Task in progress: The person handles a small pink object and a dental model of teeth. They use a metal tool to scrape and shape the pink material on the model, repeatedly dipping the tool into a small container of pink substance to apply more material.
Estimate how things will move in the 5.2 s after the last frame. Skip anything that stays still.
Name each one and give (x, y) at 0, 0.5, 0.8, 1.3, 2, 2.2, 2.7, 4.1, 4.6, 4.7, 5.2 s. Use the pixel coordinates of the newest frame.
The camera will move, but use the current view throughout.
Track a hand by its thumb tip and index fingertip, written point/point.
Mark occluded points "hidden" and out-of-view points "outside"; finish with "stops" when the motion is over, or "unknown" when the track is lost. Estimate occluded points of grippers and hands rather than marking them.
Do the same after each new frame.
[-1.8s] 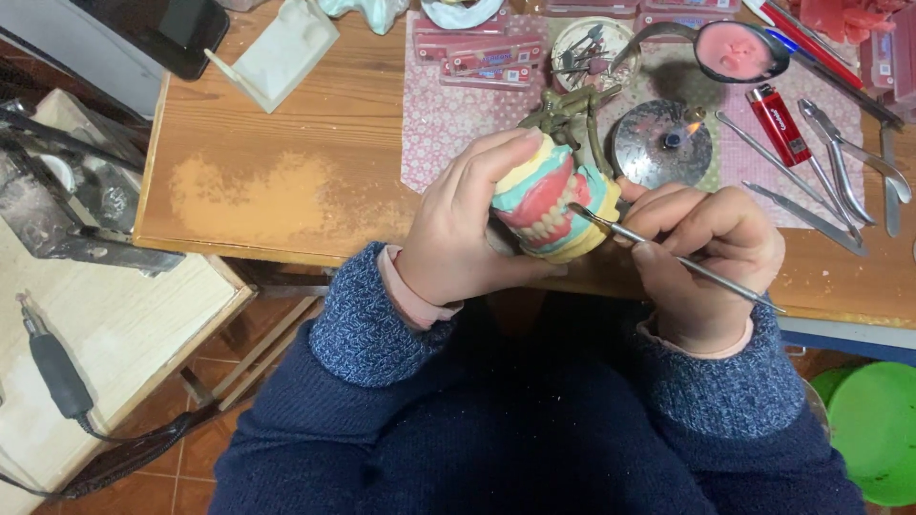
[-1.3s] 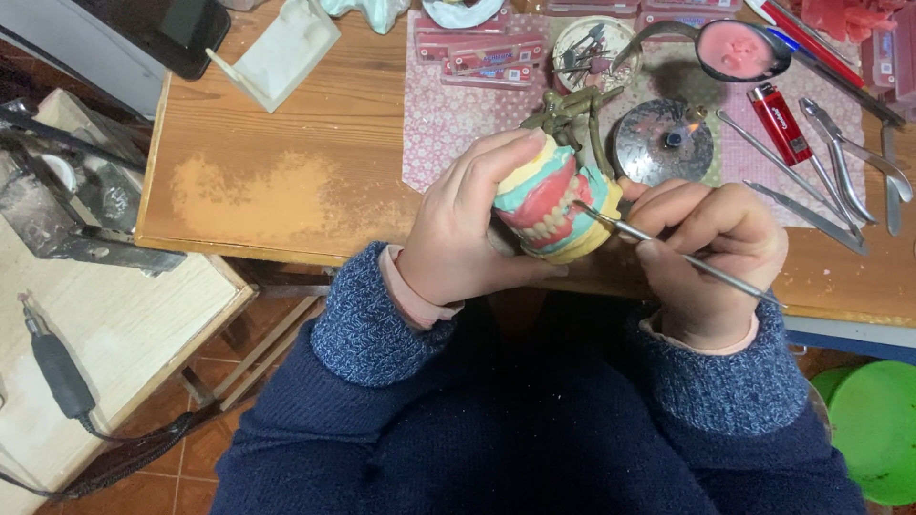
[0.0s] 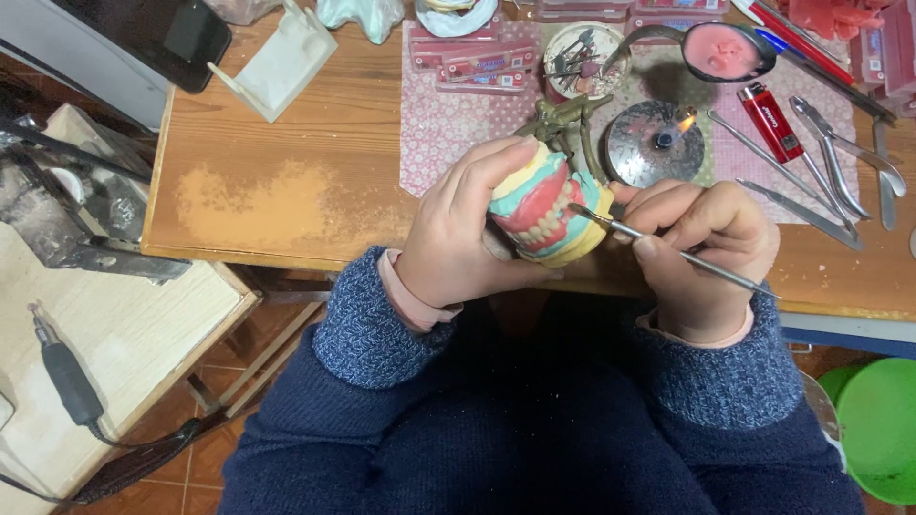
metal wax carving tool: (673, 252) (743, 198) (870, 90) (835, 97) (832, 95) (830, 93) (825, 85) (690, 215) stops
right hand: (636, 236)/(675, 248) (713, 176)/(735, 190) (860, 73)/(860, 60) (844, 75)/(820, 74) (845, 79)/(811, 79) (861, 78)/(813, 79) (886, 67)/(817, 74) (721, 209)/(673, 211) (718, 215)/(669, 218) (719, 215)/(670, 218) (726, 216)/(675, 217)

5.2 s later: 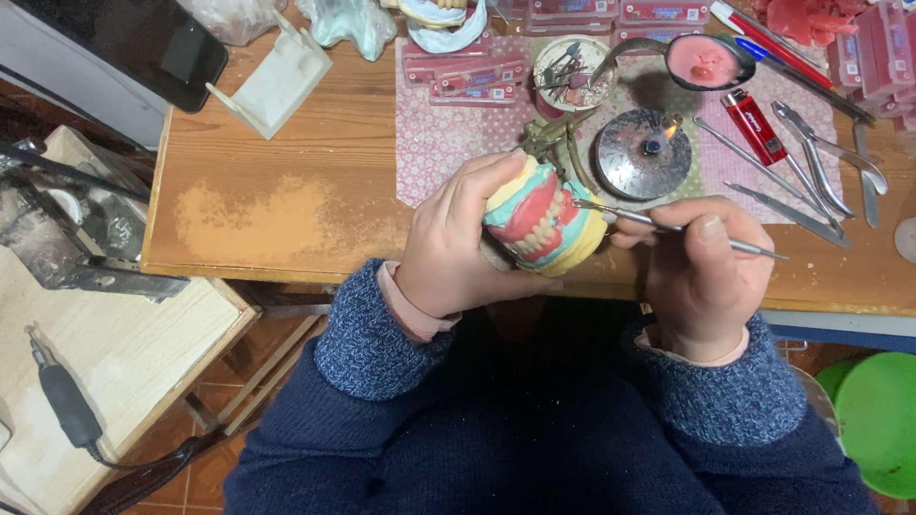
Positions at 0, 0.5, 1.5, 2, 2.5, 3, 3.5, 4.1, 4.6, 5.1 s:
metal wax carving tool: (680, 230) (659, 266) (602, 289) (637, 284) (628, 293) (630, 298) (646, 294) (746, 180) (746, 170) (744, 169)
left hand: (557, 284)/(516, 158) (555, 278)/(515, 160) (562, 266)/(516, 156) (557, 269)/(518, 162) (558, 269)/(519, 168) (555, 262)/(522, 167) (555, 263)/(523, 168) (548, 261)/(509, 168) (554, 268)/(506, 157) (555, 270)/(503, 155)
right hand: (710, 226)/(663, 228) (681, 264)/(652, 244) (575, 289)/(584, 261) (629, 281)/(627, 254) (594, 286)/(608, 261) (594, 290)/(608, 264) (609, 281)/(617, 261) (772, 166)/(737, 161) (768, 155)/(730, 151) (770, 155)/(728, 159)

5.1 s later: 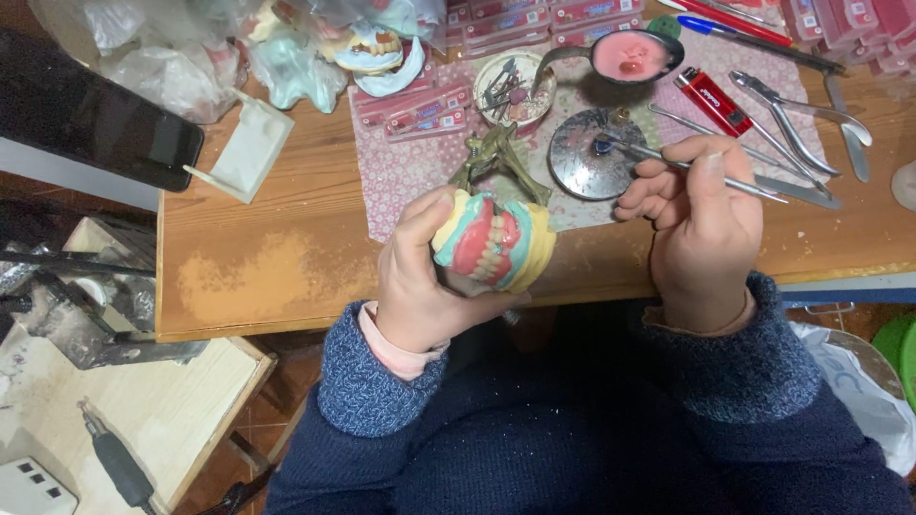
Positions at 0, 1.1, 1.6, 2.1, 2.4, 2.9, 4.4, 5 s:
metal wax carving tool: (694, 169) (694, 173) (696, 176) (693, 178) (667, 230) (569, 307) (579, 308) (594, 301)
left hand: (525, 292)/(445, 199) (523, 291)/(450, 209) (522, 289)/(451, 208) (522, 293)/(448, 209) (524, 283)/(445, 210) (522, 270)/(446, 213) (532, 281)/(446, 213) (533, 280)/(447, 211)
right hand: (715, 153)/(678, 160) (723, 154)/(681, 163) (709, 159)/(680, 165) (709, 158)/(677, 165) (666, 206)/(639, 197) (533, 273)/(558, 283) (543, 277)/(561, 286) (550, 274)/(576, 281)

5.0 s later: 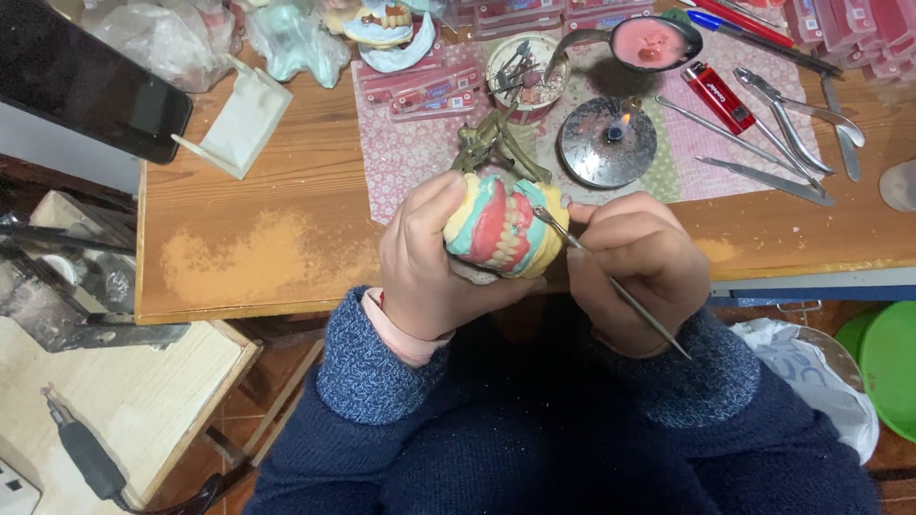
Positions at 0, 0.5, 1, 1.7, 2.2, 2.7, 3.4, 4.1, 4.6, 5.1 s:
metal wax carving tool: (611, 282) (586, 291) (575, 293) (703, 160) (717, 133) (736, 132) (780, 80) (762, 74) (748, 74) (706, 138)
left hand: (543, 262)/(459, 183) (544, 257)/(458, 182) (536, 249)/(461, 182) (538, 255)/(462, 179) (531, 262)/(468, 175) (536, 266)/(473, 168) (532, 271)/(476, 165) (534, 270)/(482, 165) (530, 269)/(481, 167) (535, 274)/(476, 175)
right hand: (564, 253)/(593, 260) (544, 263)/(562, 271) (533, 253)/(557, 270) (662, 147)/(681, 137) (731, 109)/(693, 111) (756, 108)/(706, 120) (803, 65)/(755, 83) (804, 58)/(747, 78) (805, 59)/(746, 82) (752, 121)/(710, 142)

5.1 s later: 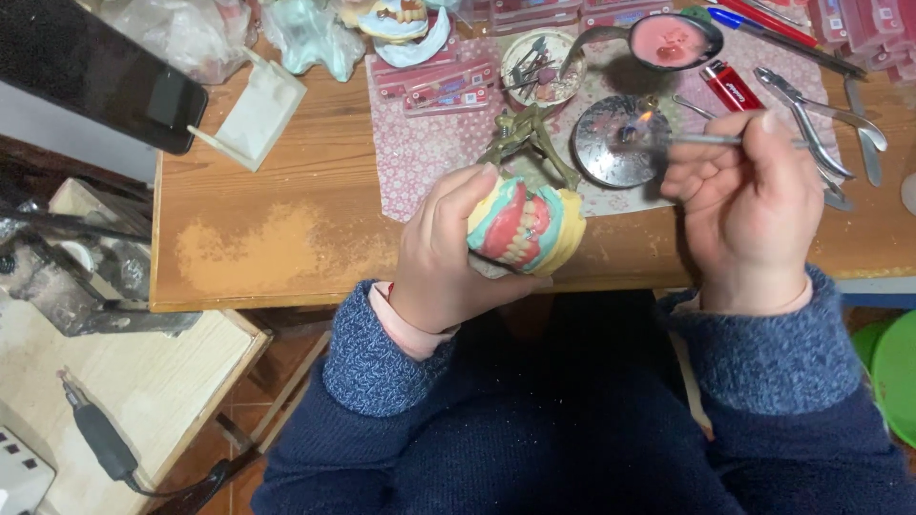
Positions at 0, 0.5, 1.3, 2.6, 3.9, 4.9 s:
metal wax carving tool: (719, 140) (654, 218) (657, 236) (729, 143) (733, 149) (717, 182)
right hand: (766, 124)/(722, 144) (685, 202)/(639, 224) (680, 231)/(642, 233) (778, 132)/(720, 145) (780, 137)/(721, 151) (746, 158)/(703, 180)

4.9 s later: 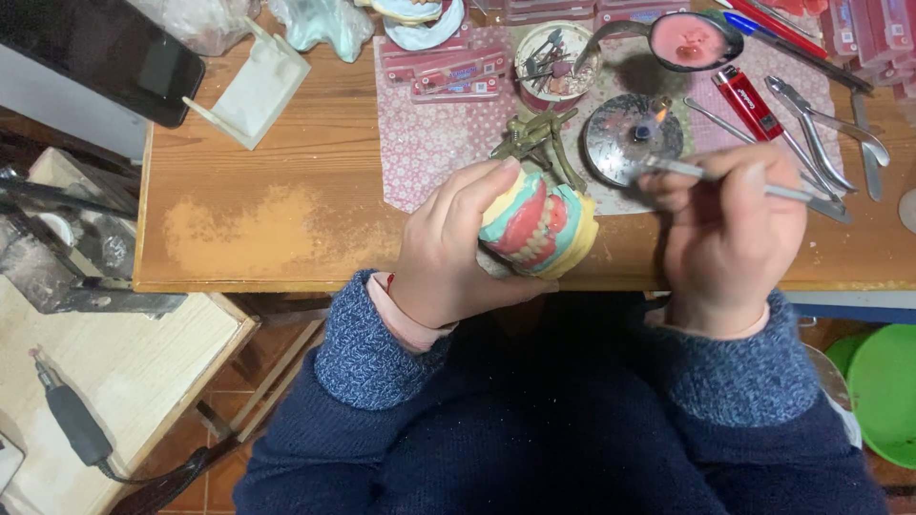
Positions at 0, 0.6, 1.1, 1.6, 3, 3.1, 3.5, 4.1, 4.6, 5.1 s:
metal wax carving tool: (730, 180) (665, 236) (667, 228) (662, 230) (625, 266) (625, 266) (624, 287) (611, 288) (621, 286) (619, 285)
right hand: (762, 157)/(716, 177) (667, 235)/(640, 235) (684, 229)/(650, 228) (675, 232)/(643, 229) (612, 279)/(612, 244) (608, 274)/(609, 242) (611, 306)/(610, 260) (588, 304)/(591, 268) (602, 300)/(600, 272) (599, 300)/(601, 267)

